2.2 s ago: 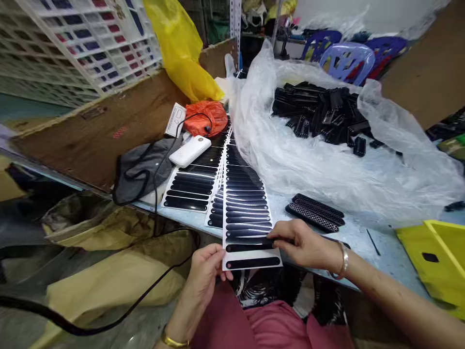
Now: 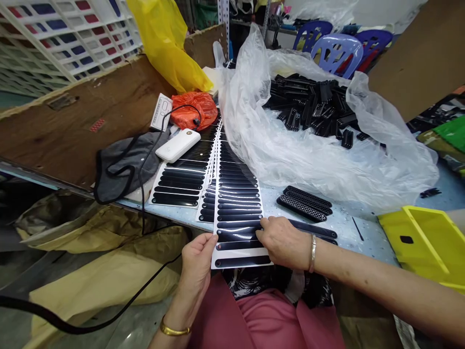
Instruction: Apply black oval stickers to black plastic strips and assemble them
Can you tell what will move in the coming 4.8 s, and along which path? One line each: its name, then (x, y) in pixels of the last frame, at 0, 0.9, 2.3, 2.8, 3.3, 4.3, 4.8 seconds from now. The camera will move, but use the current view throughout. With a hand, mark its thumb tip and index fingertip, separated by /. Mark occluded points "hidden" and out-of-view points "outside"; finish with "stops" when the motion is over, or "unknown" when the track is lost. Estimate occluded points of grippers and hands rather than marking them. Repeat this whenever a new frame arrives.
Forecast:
white backing sheet of black stickers: (238, 202) (238, 200) (240, 191) stops
black oval sticker: (241, 245) hidden hidden (245, 230) stops
black oval sticker: (243, 261) (233, 256) (303, 239) (276, 226) (306, 227) (342, 216) (325, 203)
left hand: (222, 234)/(221, 239) (225, 246)/(224, 258) (284, 216)/(279, 220) (310, 224)/(295, 229) (316, 217)/(307, 219) (292, 224)/(292, 208) (289, 202)/(291, 201)
right hand: (271, 241)/(267, 242) (223, 262)/(226, 254) unknown

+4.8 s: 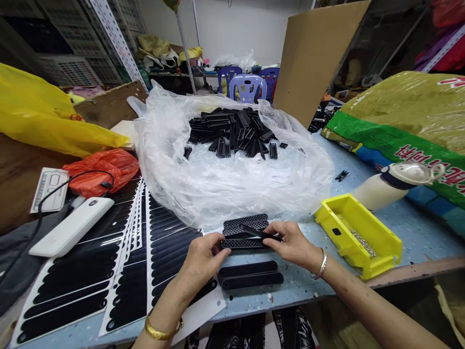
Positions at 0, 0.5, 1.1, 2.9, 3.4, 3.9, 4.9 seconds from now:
black oval sticker: (260, 234) (242, 241) (242, 242) hidden hidden hidden (239, 243)
left hand: (226, 248)/(230, 244) (233, 248)/(232, 243) (238, 248)/(236, 256) unknown
right hand: (265, 240)/(264, 240) (258, 244)/(254, 247) (252, 249)/(247, 248) unknown

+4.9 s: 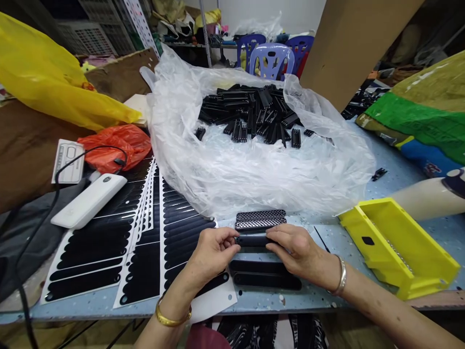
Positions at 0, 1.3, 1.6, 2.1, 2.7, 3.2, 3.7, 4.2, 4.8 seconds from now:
black plastic strip: (253, 244) (253, 244) (253, 244) (253, 244) (253, 244) (253, 244) (253, 244) (262, 244) (263, 242)
left hand: (240, 246)/(244, 239) (243, 237)/(242, 238) (244, 236)/(241, 240) (246, 235)/(242, 240) (246, 235)/(242, 240) (245, 231)/(243, 238) (249, 236)/(250, 240) (254, 243)/(255, 233) (260, 239)/(257, 237)

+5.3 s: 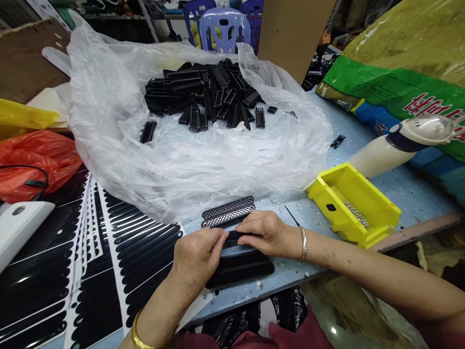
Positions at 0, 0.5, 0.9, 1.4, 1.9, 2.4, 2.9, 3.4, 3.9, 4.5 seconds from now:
thin black pick tool: (291, 215) (291, 215) (291, 215) (291, 215) (290, 213) (278, 236) (270, 232) (268, 231) stops
left hand: (225, 232)/(224, 239) (225, 233)/(225, 240) (223, 232)/(224, 239) (225, 235)/(224, 230) (254, 234)/(255, 234) (255, 232)/(256, 237) (255, 231)/(258, 233) (255, 232)/(258, 233) (256, 233)/(259, 233) (256, 232)/(261, 230)
right hand: (237, 241)/(235, 233) (237, 241)/(235, 235) (255, 243)/(252, 222) (260, 241)/(260, 224) (297, 215)/(299, 226) (283, 241)/(276, 236) (281, 239)/(265, 234) (274, 235)/(264, 235) (278, 232)/(270, 236) (273, 228)/(269, 238)

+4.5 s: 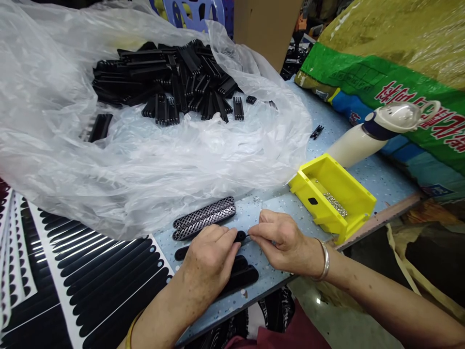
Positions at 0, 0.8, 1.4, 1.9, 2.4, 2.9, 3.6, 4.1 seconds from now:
thin black pick tool: (249, 236) (259, 217) (264, 207) (274, 208) stops
left hand: (237, 240)/(243, 236) (238, 241)/(246, 239) (238, 241)/(245, 236) (237, 241)/(244, 236) (232, 243)/(237, 231) (226, 243)/(231, 240) stops
right hand: (256, 233)/(252, 244) (250, 231)/(250, 237) (269, 214)/(260, 215) (257, 231)/(252, 235) (242, 235)/(244, 242) (243, 234)/(245, 242) (245, 234)/(250, 244) (242, 233)/(249, 234)

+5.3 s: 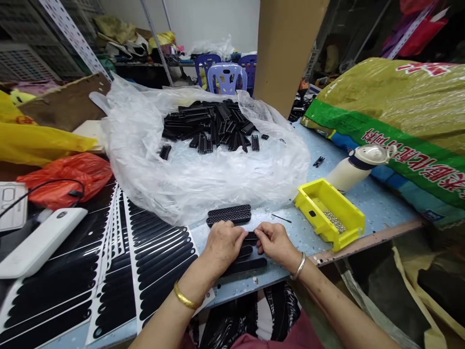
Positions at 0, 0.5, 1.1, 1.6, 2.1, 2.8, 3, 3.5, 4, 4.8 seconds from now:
white backing sheet of black stickers: (163, 254) (163, 254) (163, 254) (163, 254) (163, 254) (163, 254) (163, 254) (163, 254) (170, 250) (174, 264)
black oval sticker: hidden (186, 293) (186, 293) (186, 293) (186, 293) (186, 293) (186, 293) (186, 293) (186, 293) (183, 333)
black plastic strip: (246, 238) (235, 237) (222, 239) (218, 241) (213, 242) (230, 247) (235, 248) (239, 255) stops
glossy black covered strip: (238, 254) (238, 254) (238, 254) (238, 254) (238, 254) (229, 256) (234, 258) (240, 267) stops
left hand: (243, 231)/(241, 238) (200, 227)/(203, 239) (214, 234)/(217, 240) (211, 246)/(216, 239) (208, 245)/(217, 242) (204, 260)/(216, 237) (207, 265)/(220, 255) (181, 276)/(186, 263) (135, 348)/outside outside
right hand: (254, 231)/(255, 239) (254, 229)/(256, 239) (228, 230)/(237, 240) (220, 236)/(228, 243) (212, 234)/(225, 242) (239, 243)/(232, 243) (239, 264)/(239, 236) (242, 277)/(240, 244) outside outside

